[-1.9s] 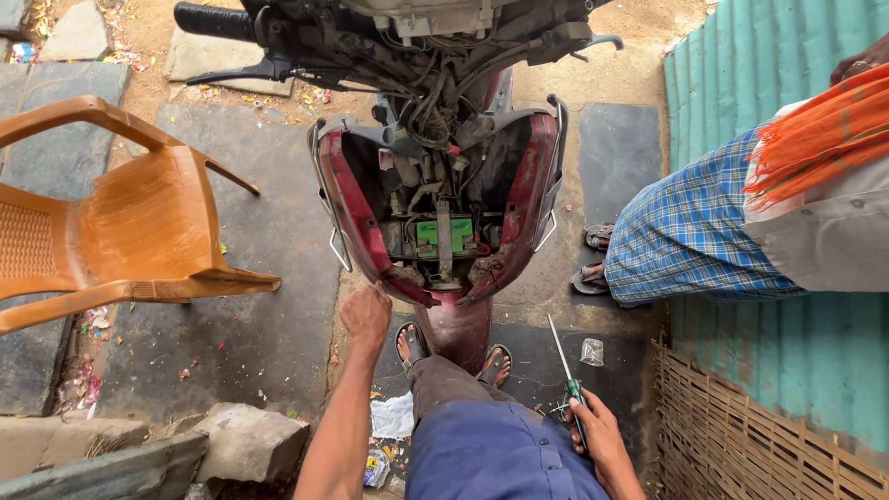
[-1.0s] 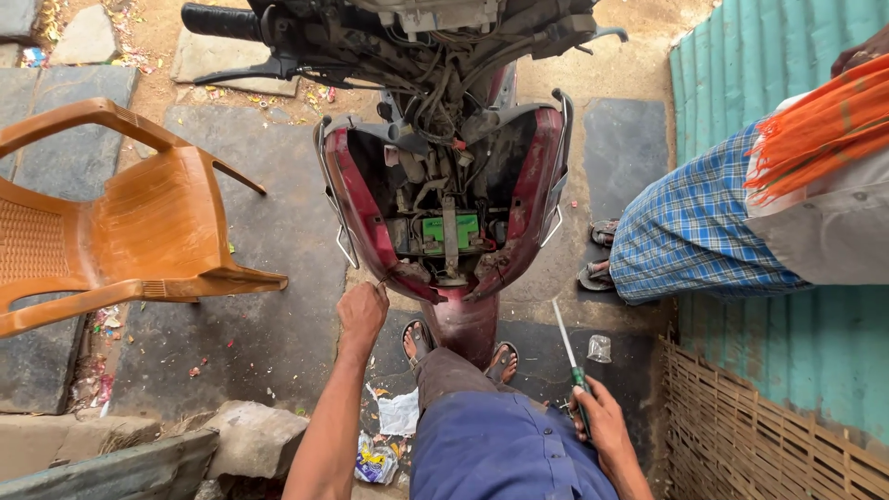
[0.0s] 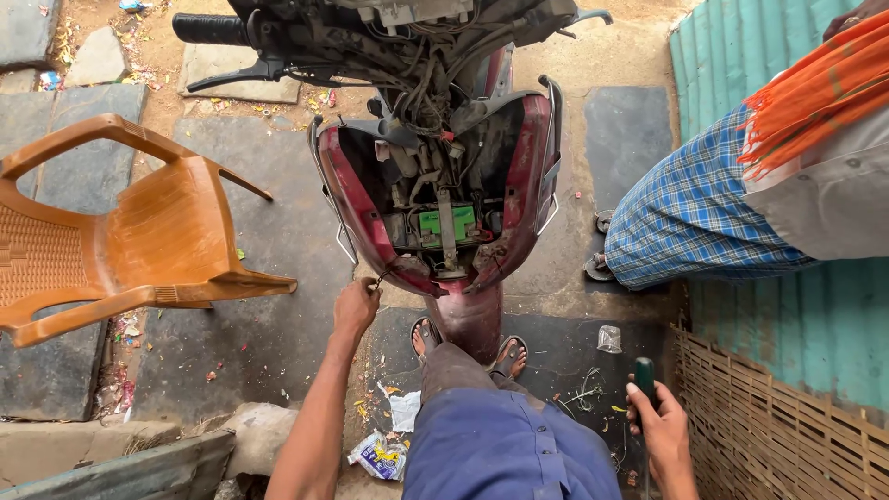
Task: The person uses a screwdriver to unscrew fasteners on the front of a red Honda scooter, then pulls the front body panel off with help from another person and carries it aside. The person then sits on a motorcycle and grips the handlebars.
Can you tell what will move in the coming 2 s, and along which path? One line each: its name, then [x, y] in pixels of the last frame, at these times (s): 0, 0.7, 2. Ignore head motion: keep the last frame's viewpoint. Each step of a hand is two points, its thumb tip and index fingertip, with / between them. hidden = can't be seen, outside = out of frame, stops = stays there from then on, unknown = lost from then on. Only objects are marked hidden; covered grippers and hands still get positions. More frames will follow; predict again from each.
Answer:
green-handled screwdriver: [646, 424] [637, 415] outside
left hand: [378, 292]/[375, 286] [391, 295]/[387, 297] [382, 212]/[344, 153]
right hand: [631, 389]/[629, 381] [617, 385]/[616, 377] outside/[568, 499]

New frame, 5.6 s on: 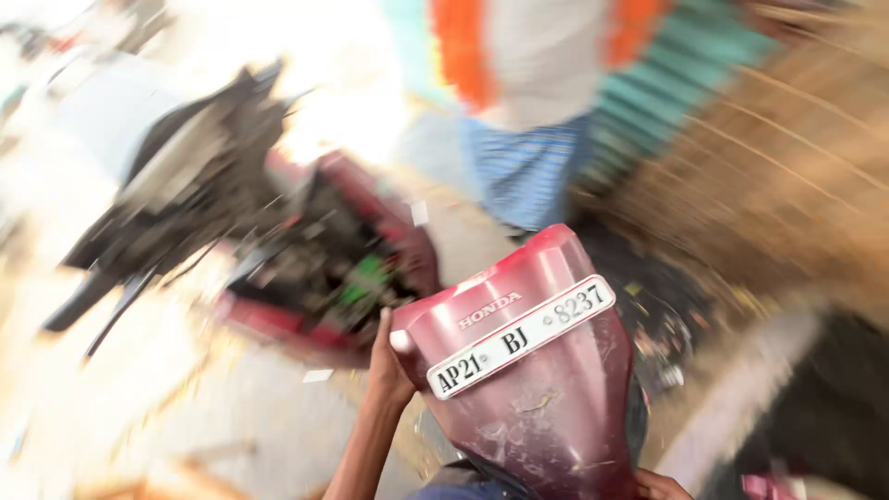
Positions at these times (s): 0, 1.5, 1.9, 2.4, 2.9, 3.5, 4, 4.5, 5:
red Honda front panel with number plate: [525, 358] [362, 265] [361, 266] [364, 262] [364, 273] [349, 271] [344, 276] [340, 277] [340, 284]
left hand: [382, 313]/[418, 314] [246, 292]/[248, 304] [243, 290]/[246, 301] [245, 286]/[244, 298] [239, 273]/[227, 274] [262, 270]/[219, 277] [257, 268]/[219, 275] [251, 267]/[220, 270] [248, 274]/[215, 279]
right hand: [643, 462]/[610, 451] [441, 301]/[438, 291] [445, 292]/[443, 295] [447, 292]/[445, 293] [445, 282]/[437, 293] [432, 270]/[433, 267] [428, 275]/[424, 278] [427, 281]/[424, 285] [423, 279]/[420, 278]

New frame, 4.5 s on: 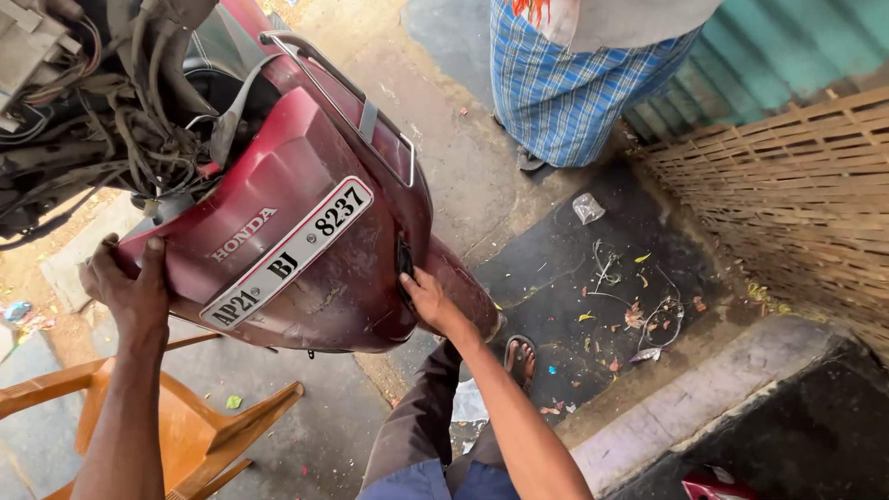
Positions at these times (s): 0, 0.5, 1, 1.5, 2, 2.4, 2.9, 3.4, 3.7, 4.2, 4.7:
red Honda front panel with number plate: [289, 261] [289, 267] [296, 264] [294, 268] [297, 263] [302, 260] [304, 264] [302, 258] [307, 259] [308, 254] [310, 252]
left hand: [158, 246]/[115, 242] [157, 249]/[113, 247] [182, 249]/[113, 248] [186, 253]/[115, 254] [185, 254]/[112, 256] [185, 253]/[113, 252] [197, 262]/[118, 256] [193, 257]/[115, 253] [198, 256]/[106, 256] [198, 256]/[108, 258] [215, 268]/[102, 255]
right hand: [403, 275]/[400, 272] [399, 271]/[397, 262] [399, 270]/[396, 277] [409, 251]/[406, 246] [419, 239]/[413, 236] [407, 251]/[410, 248] [409, 254]/[413, 252] [404, 246]/[410, 248] [408, 249]/[417, 251] [369, 326]/[412, 293] [367, 328]/[408, 291]

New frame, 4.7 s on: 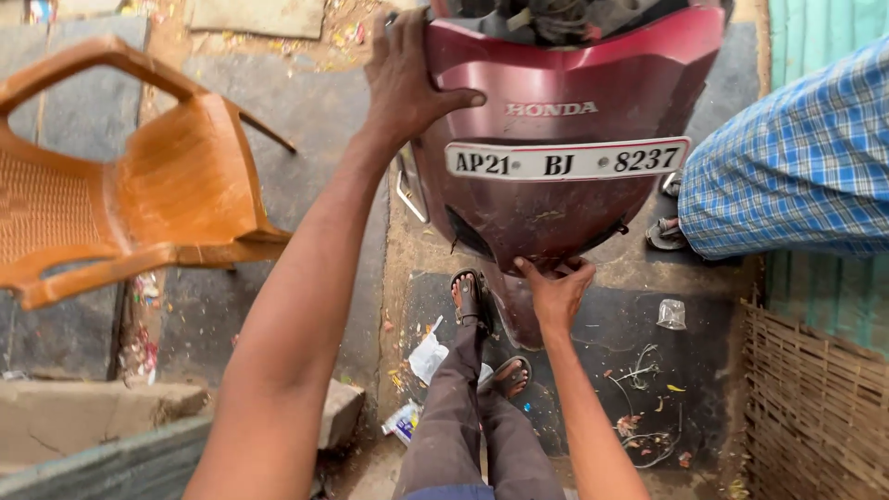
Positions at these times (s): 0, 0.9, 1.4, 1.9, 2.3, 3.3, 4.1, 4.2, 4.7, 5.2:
left hand: [480, 103]/[415, 5] [483, 103]/[417, 2] [483, 99]/[418, 2] [483, 101]/[418, 6] [482, 101]/[417, 6] [486, 103]/[417, 8] [481, 104]/[420, 7] [480, 105]/[419, 8] [475, 104]/[410, 4] [453, 273]/[450, 265]
right hand: [515, 260]/[570, 261] [459, 242]/[471, 247] [461, 241]/[472, 243] [452, 248]/[519, 242] [460, 245]/[511, 239] [466, 239]/[475, 245] [476, 237]/[520, 247] [475, 237]/[545, 242] [474, 234]/[563, 233] [469, 236]/[561, 234]

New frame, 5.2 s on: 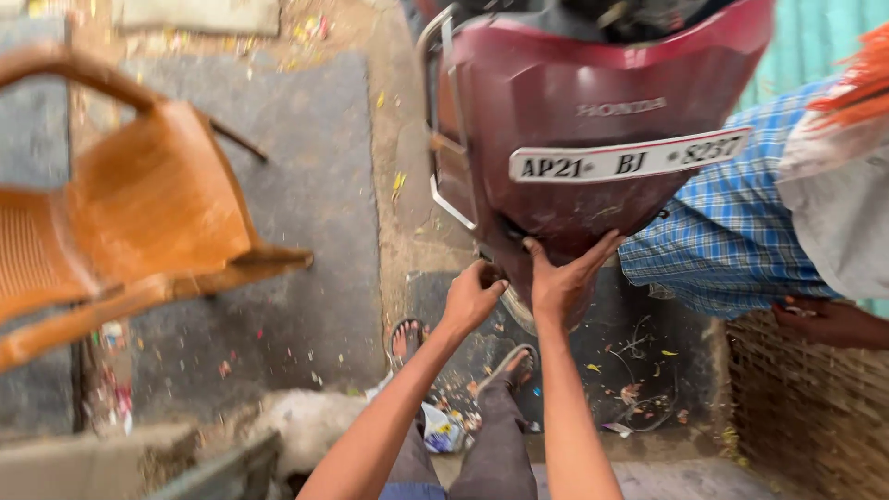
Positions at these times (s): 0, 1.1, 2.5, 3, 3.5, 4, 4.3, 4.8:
red Honda front panel with number plate: [622, 161] [630, 141] [633, 143] [636, 134] [638, 136] [632, 136] [628, 142] [627, 143]
left hand: [503, 279]/[494, 270] [533, 240]/[502, 230] [520, 243]/[512, 235] [535, 242]/[519, 227] [541, 232]/[510, 236] [539, 233]/[501, 245] [517, 235]/[493, 239] [489, 231]/[483, 227]
right hand: [522, 240]/[621, 230] [558, 247]/[627, 216] [565, 252]/[627, 221] [644, 219]/[638, 212] [632, 225]/[632, 223] [589, 227]/[593, 233] stops

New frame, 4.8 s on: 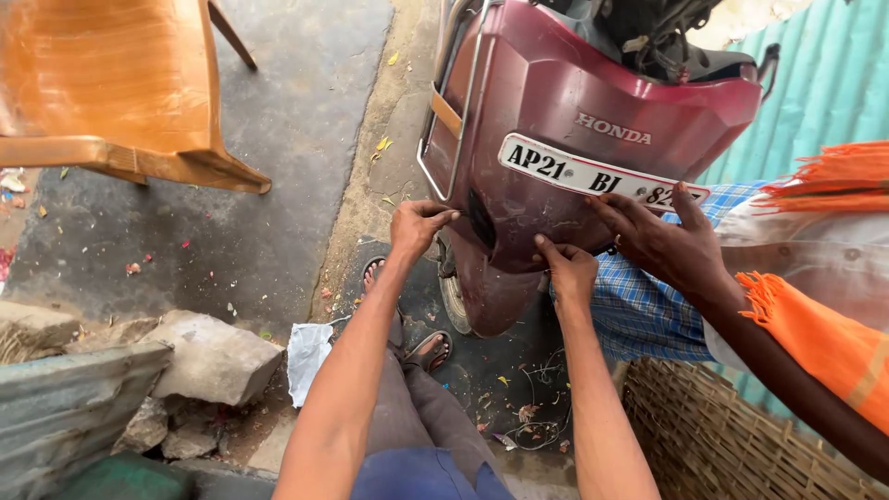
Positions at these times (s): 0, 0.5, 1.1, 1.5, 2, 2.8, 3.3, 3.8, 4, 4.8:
left hand: [454, 214]/[449, 209] [471, 223]/[464, 213] [474, 231]/[471, 224] [479, 232]/[471, 221] [478, 233]/[479, 222] [494, 242]/[470, 222] [503, 245]/[469, 228] [505, 246]/[470, 233] [505, 246]/[469, 236] [476, 234]/[470, 223]

